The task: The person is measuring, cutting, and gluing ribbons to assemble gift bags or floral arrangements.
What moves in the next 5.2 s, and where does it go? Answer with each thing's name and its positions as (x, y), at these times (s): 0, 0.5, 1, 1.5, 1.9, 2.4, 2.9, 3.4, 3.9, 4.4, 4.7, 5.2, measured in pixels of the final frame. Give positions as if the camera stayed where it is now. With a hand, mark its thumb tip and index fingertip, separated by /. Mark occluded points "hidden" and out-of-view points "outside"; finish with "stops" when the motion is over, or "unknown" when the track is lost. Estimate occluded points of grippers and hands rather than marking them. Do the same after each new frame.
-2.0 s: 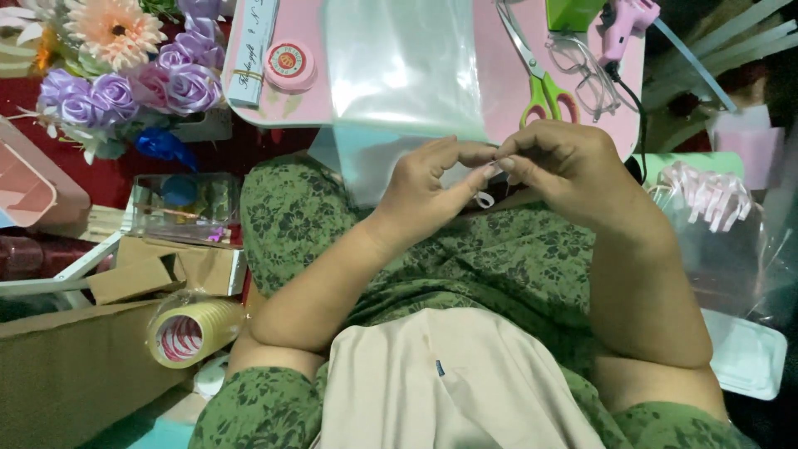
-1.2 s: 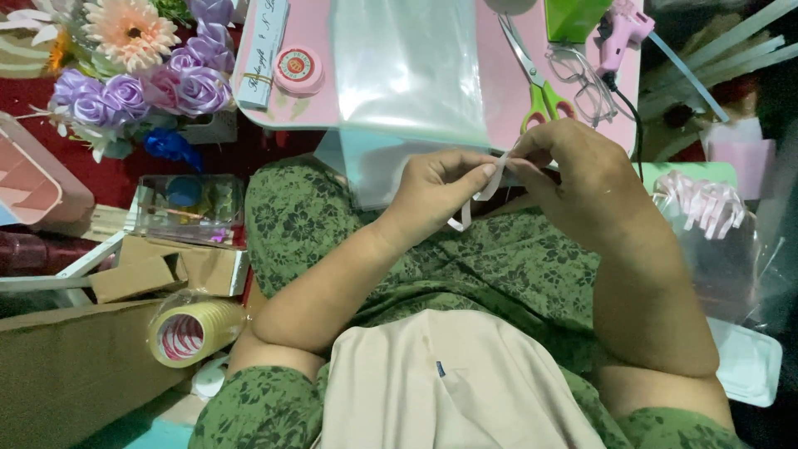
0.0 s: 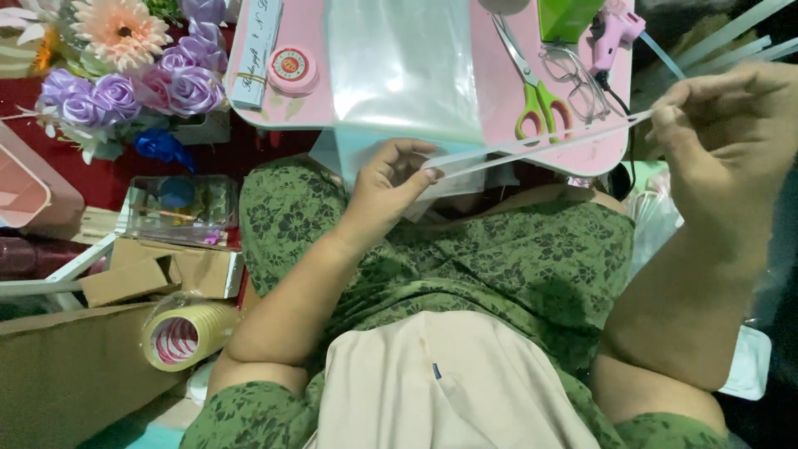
pale pink ribbon strip: (536, 147) (538, 170) (543, 173) (547, 169) (553, 169) (515, 155) (489, 150) (485, 139) (487, 137) (457, 123) (438, 119) (463, 116)
left hand: (434, 174)/(435, 154) (444, 211)/(454, 189) (455, 196)/(460, 171) (457, 195)/(468, 171) (460, 201)/(463, 196) (464, 188)/(479, 202) (483, 168)/(498, 185) (480, 163)/(488, 187) (480, 159)/(492, 173) (451, 155)/(465, 150) (432, 152)/(449, 145) (456, 155)/(473, 150)
right hand: (656, 107)/(703, 93) (651, 134)/(697, 133) (659, 146)/(707, 147) (658, 148)/(701, 149) (661, 142)/(703, 145) (631, 132)/(650, 143) (496, 171)/(494, 189) (485, 171)/(488, 194) (480, 179)/(486, 193) (548, 190)/(562, 178) (566, 267)/(608, 241) (525, 293)/(568, 247)

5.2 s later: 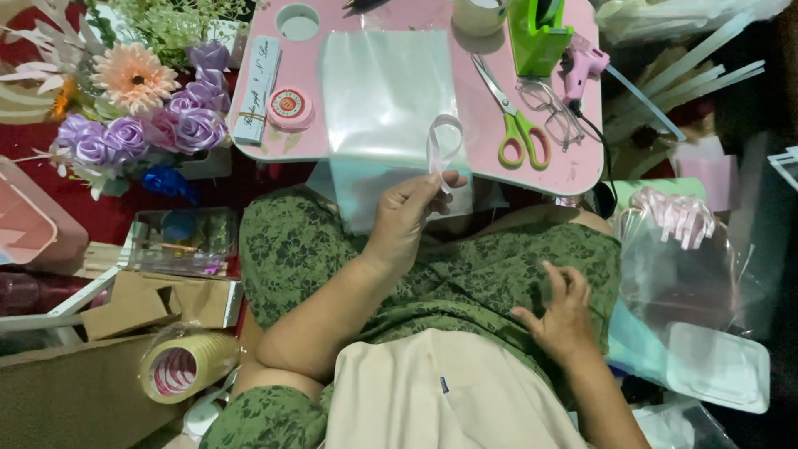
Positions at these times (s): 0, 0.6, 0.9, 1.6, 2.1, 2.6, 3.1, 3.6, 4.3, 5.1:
pale pink ribbon strip: (443, 141) (488, 164) (491, 168) (484, 159) (488, 155) (484, 157) (474, 156) (447, 187) (453, 231) (474, 199)
left hand: (438, 176)/(454, 171) (483, 201)/(492, 199) (474, 205)/(482, 194) (462, 190)/(476, 192) (460, 190)/(473, 190) (460, 195)/(461, 181) (446, 180)/(447, 173) (401, 150)/(405, 145) (462, 224)/(444, 235) (465, 211)/(475, 165)
right hand: (516, 308)/(554, 260) (558, 227)/(566, 205) (484, 197)/(497, 168) (477, 181)/(478, 191) (474, 176)/(481, 193) (469, 177)/(477, 189) (492, 177)/(494, 178) (475, 238)/(474, 241) (496, 239)/(479, 204) (490, 182)/(486, 183)

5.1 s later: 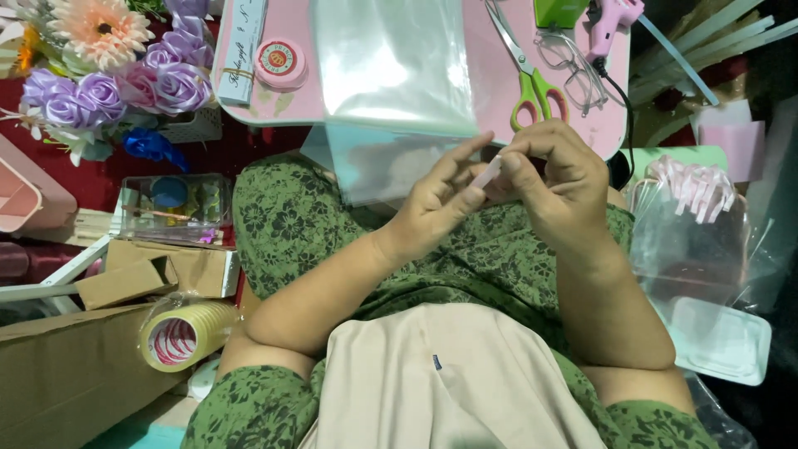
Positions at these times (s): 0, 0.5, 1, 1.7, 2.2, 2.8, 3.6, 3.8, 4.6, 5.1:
pale pink ribbon strip: (487, 173) (435, 180) (435, 158) (420, 148) (419, 143) (438, 167) (464, 180) (468, 185) (478, 188) (443, 122)
green-handled scissors: (527, 72) (527, 72) (535, 81) (515, 213) (494, 228) (481, 222) (489, 218) (491, 215) (494, 210) (566, 116)
left hand: (477, 187)/(490, 134) (446, 145)/(458, 152) (435, 127)/(444, 129) (423, 127)/(438, 127) (425, 130)/(438, 138) (441, 157)/(445, 180) (455, 179)/(459, 202) (459, 185)/(466, 210) (466, 194)/(475, 212) (446, 126)/(453, 126)
right hand: (507, 154)/(502, 156) (542, 100)/(553, 98) (532, 118)/(558, 121) (579, 280)/(496, 253) (571, 289)/(480, 272) (553, 279)/(462, 271) (564, 277)/(451, 268) (567, 277)/(457, 272) (562, 277)/(473, 268) (563, 162)/(581, 149)

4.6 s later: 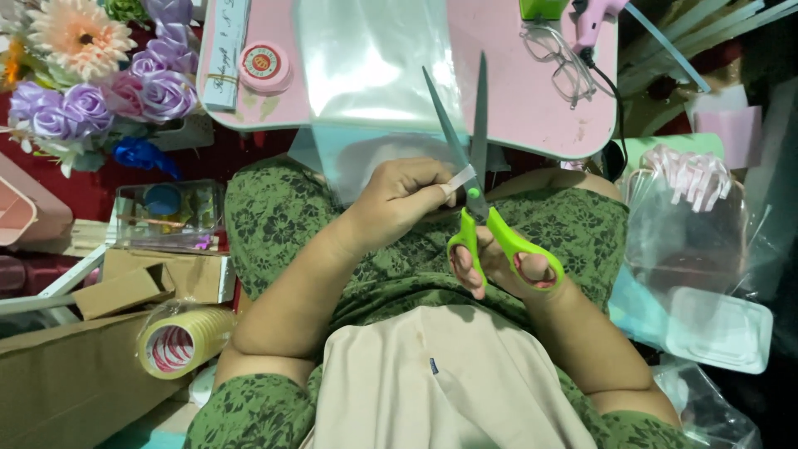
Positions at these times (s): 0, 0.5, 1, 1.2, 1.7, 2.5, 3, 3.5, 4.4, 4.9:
pale pink ribbon strip: (459, 180) (420, 114) (386, 83) (437, 136) (439, 175) (568, 132) (542, 153) (481, 189) (532, 112) (516, 102)
pale pink ribbon piece: hidden hidden hidden hidden (441, 124) (263, 40) (250, 21) stops
green-handled scissors: (476, 202) (551, 106) (538, 89) stops
left hand: (447, 186)/(456, 205) (423, 118)/(430, 118) (399, 92)/(401, 77) (443, 125)/(441, 109) (443, 124)/(446, 115) (251, 49)/outside (468, 186)/(464, 190) (459, 187)/(470, 173) (447, 142)/(443, 128) (426, 116)/(425, 112)
right hand: (547, 268)/(460, 262) (550, 152)/(568, 138) (535, 121)/(547, 106) (445, 156)/(454, 124) (444, 155)/(446, 147) (556, 135)/(567, 142) (521, 159)/(528, 160) (495, 189)/(499, 187) (549, 104)/(552, 106) (560, 93)/(582, 74)

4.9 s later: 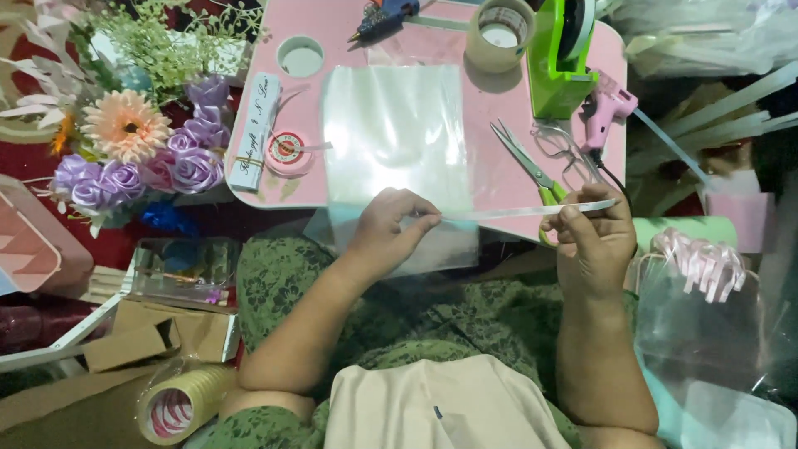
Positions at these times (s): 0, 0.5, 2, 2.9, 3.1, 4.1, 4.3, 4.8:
pale pink ribbon strip: (524, 212) (496, 176) (475, 250) (493, 240) (514, 256) (508, 233) (508, 236) (525, 232)
left hand: (436, 217)/(436, 213) (452, 200)/(451, 201) (473, 250)/(461, 256) (436, 209)/(425, 167) (427, 215)/(413, 177) (392, 162)/(370, 141) (383, 149)/(378, 145) (398, 160)/(416, 106)
right hand: (568, 206)/(589, 190) (536, 223)/(545, 213) (498, 259)/(529, 236) (514, 227)/(519, 227) (535, 210)/(539, 209) (517, 211)/(518, 209) (521, 212)/(521, 208) (553, 222)/(552, 220)

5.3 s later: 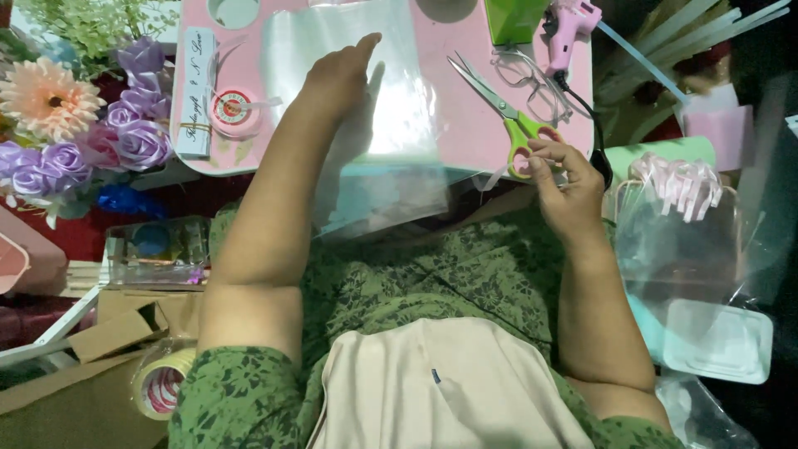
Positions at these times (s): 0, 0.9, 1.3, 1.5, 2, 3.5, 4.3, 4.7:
pale pink ribbon strip: (494, 177) (486, 143) (443, 118) (429, 117) (427, 119) (422, 131) stops
pink hot glue gun: (571, 24) (571, 24) (571, 24) (575, 14) (650, 16) (531, 84) (537, 74) (533, 80)
left hand: (357, 93)/(374, 36) (483, 153)/(488, 138) (460, 91)/(458, 103) (446, 72)/(443, 84) (445, 77)/(443, 82) (444, 80)/(444, 84) (444, 77)/(444, 78) (441, 74)/(443, 75)
right hand: (533, 158)/(533, 157) (509, 136)/(507, 136) (572, 46)/(581, 46) (555, 51)/(568, 53) (604, 77)/(633, 43) (506, 115)/(520, 115) (517, 92)/(533, 96) (509, 107)/(533, 96)

